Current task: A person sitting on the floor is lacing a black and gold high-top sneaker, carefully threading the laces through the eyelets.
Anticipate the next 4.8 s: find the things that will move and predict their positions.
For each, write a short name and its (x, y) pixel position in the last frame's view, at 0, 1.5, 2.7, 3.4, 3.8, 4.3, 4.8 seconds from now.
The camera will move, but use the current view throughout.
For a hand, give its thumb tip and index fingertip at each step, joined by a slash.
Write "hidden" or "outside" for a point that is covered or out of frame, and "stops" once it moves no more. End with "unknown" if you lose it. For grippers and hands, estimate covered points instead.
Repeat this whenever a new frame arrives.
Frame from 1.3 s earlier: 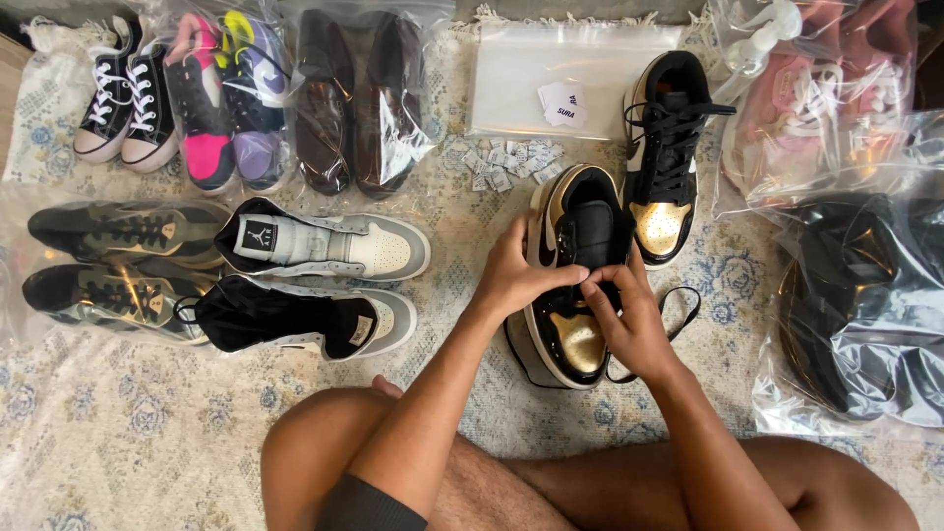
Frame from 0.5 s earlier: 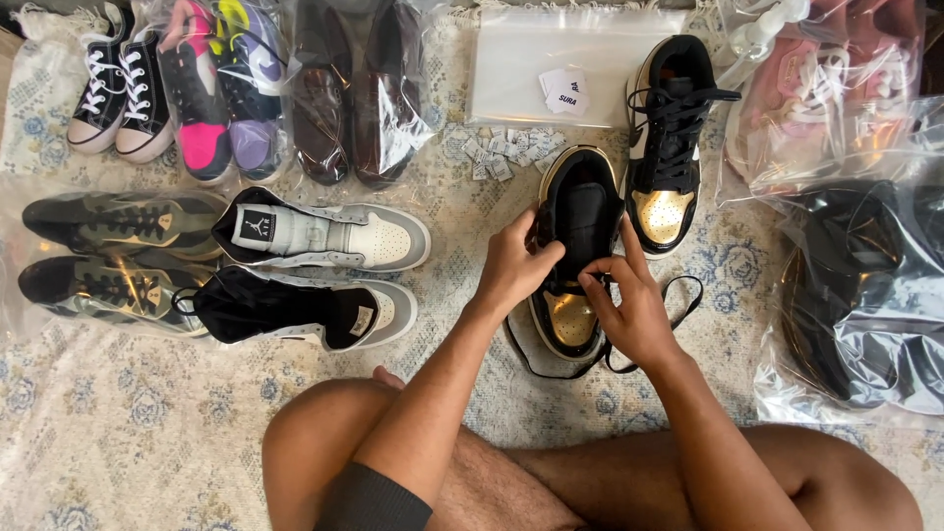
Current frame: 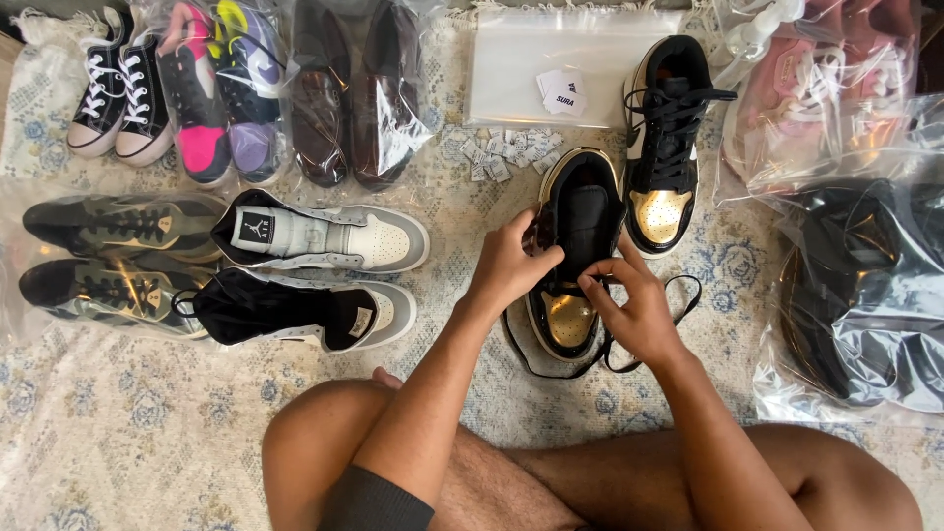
black shoelace: (578, 286) (533, 253) (561, 272) (618, 311) (606, 317) (602, 312) (612, 336)
left hand: (562, 249)/(540, 205) (400, 261)/(437, 166) (447, 242)/(493, 164) (607, 308)/(619, 295) (562, 247)/(569, 246) (509, 229)/(521, 224) (505, 256)/(514, 249)
right hand: (585, 278)/(584, 275) (587, 306)/(578, 274) (617, 331)/(609, 327) (632, 330)/(624, 328) (642, 365)/(638, 372) (695, 392)/(700, 404) (737, 455)/(736, 461)

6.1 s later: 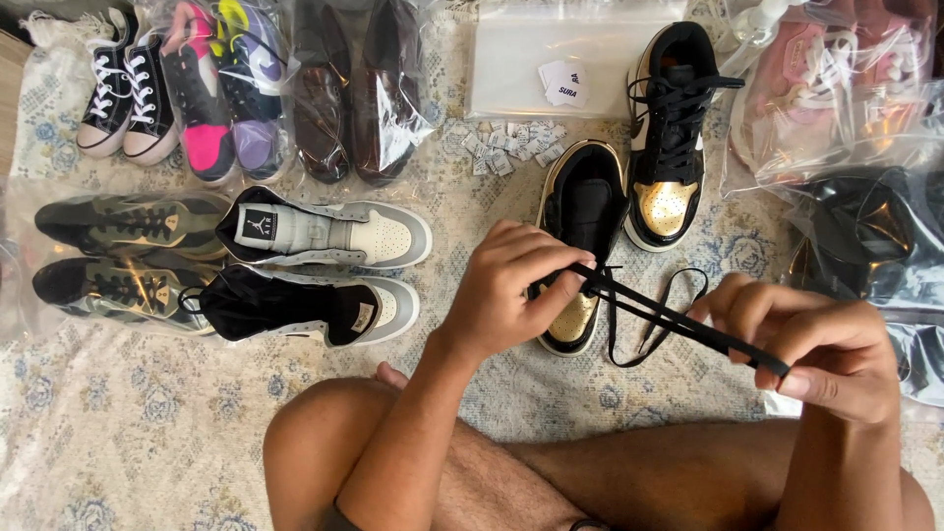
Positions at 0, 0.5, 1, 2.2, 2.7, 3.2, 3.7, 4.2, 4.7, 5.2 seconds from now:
black shoelace: (649, 310) (628, 351) (619, 364) (616, 355) (614, 355) (615, 352) (613, 346) (614, 346) (614, 358) (581, 351)
left hand: (580, 271)/(588, 262) (557, 351)/(568, 352) (568, 392)/(561, 394) (572, 394)/(555, 396) (570, 394)/(553, 396) (572, 392)/(557, 397) (569, 392)/(552, 394) (569, 392)/(552, 394) (558, 381)/(545, 385) (514, 332)/(472, 340)
right hand: (783, 385)/(773, 394) (697, 391)/(714, 433) (607, 300)/(624, 304) (594, 301)/(598, 300) (599, 294)/(613, 315) (604, 309)/(604, 303) (611, 305)/(605, 298) (600, 306)/(598, 303) (614, 305)/(611, 308) (625, 316)/(623, 322)

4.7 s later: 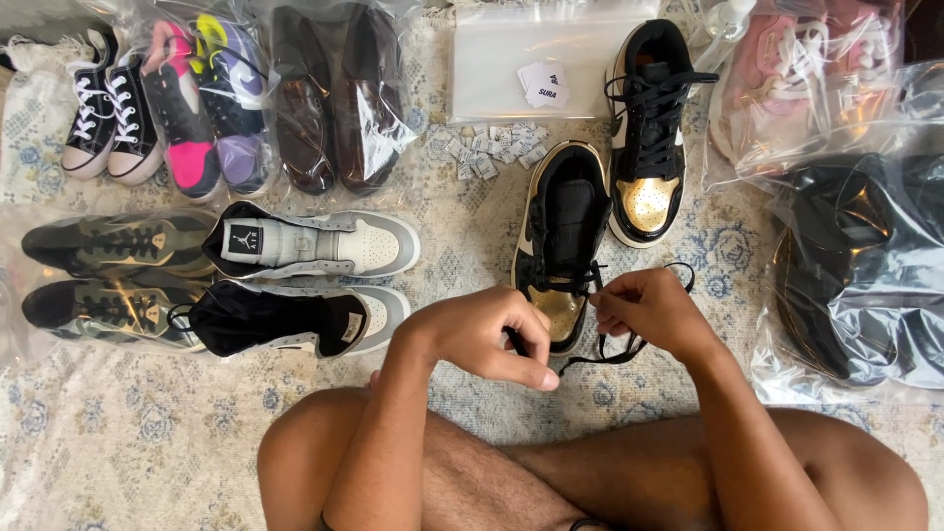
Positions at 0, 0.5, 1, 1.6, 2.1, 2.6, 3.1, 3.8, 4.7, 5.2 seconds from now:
black shoelace: (602, 354) (569, 349) (534, 314) (581, 312) (594, 307) (586, 313) (543, 315) (577, 324) (606, 325) (600, 334)
left hand: (545, 381)/(532, 385) (498, 333)/(458, 344) (455, 307)/(415, 319) (556, 293)/(553, 283) (587, 322)/(572, 324) (553, 320)/(539, 339) (459, 305)/(448, 329) (542, 320)/(534, 339) (537, 299)/(535, 296) (535, 279)/(533, 276)
right hand: (601, 301)/(599, 304) (613, 312)/(611, 318) (600, 303)/(609, 314) (603, 300)/(610, 312) (598, 300)/(607, 313) (598, 302)/(608, 315) (595, 309)/(604, 320) (623, 305)/(602, 296) (699, 367)/(703, 374) (690, 396)/(692, 399)

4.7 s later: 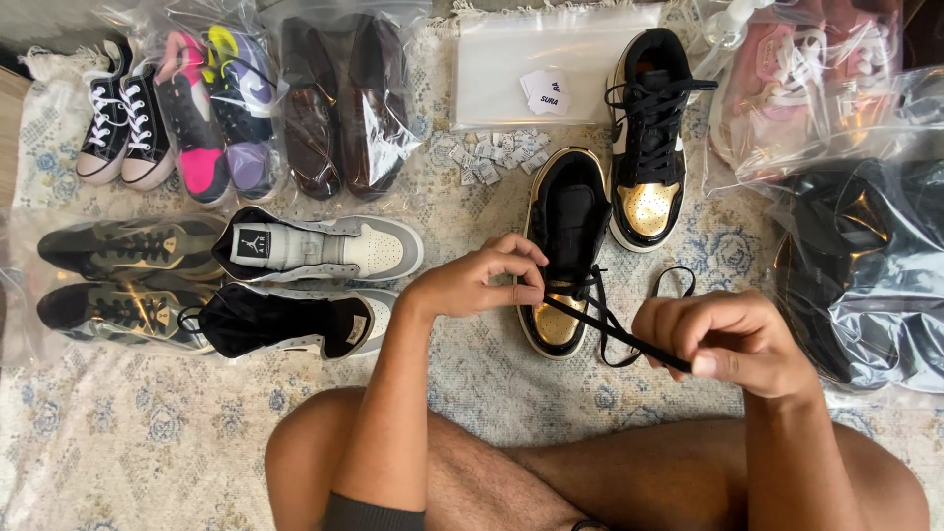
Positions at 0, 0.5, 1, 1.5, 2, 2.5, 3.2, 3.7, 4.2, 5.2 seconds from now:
black shoelace: (605, 327) (600, 337) (588, 352) (592, 415) (577, 432) (579, 432) (576, 426) stops
left hand: (538, 302)/(536, 300) (536, 283)/(535, 281) (535, 284)/(541, 278) (534, 279)/(543, 274) (530, 276)/(543, 270) (514, 282)/(528, 278) (508, 285)/(523, 281) (522, 280)/(534, 277) (538, 275)/(552, 276) (540, 272)/(549, 275)
right hand: (695, 368)/(699, 375) (686, 396)/(688, 400) (666, 430)/(677, 427) (613, 368)/(605, 380) (561, 282)/(561, 275) (566, 281)/(564, 273) (569, 281)/(567, 278) (569, 275)/(579, 280) (571, 276)/(580, 277) (600, 262)/(610, 263)

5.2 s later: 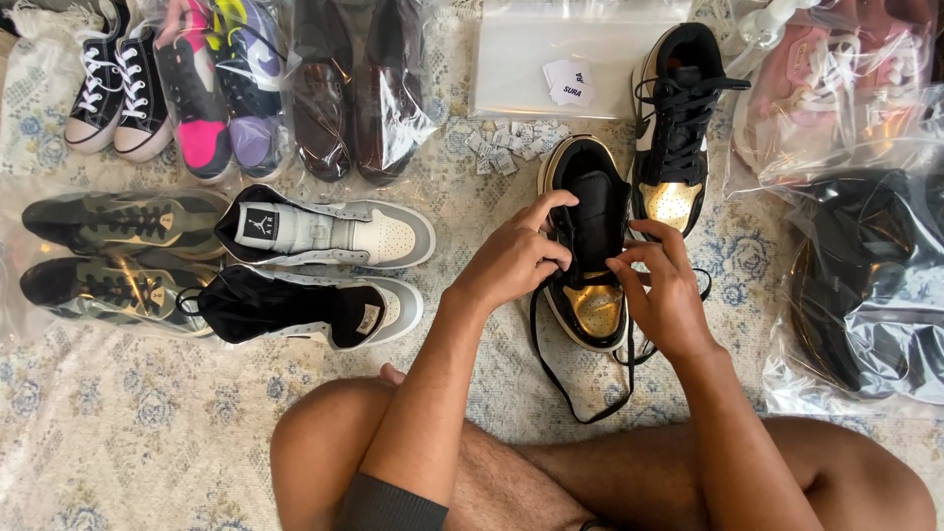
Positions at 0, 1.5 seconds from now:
black shoelace: (587, 419) (608, 408)
right hand: (614, 259)/(623, 261) (659, 259)/(652, 269)

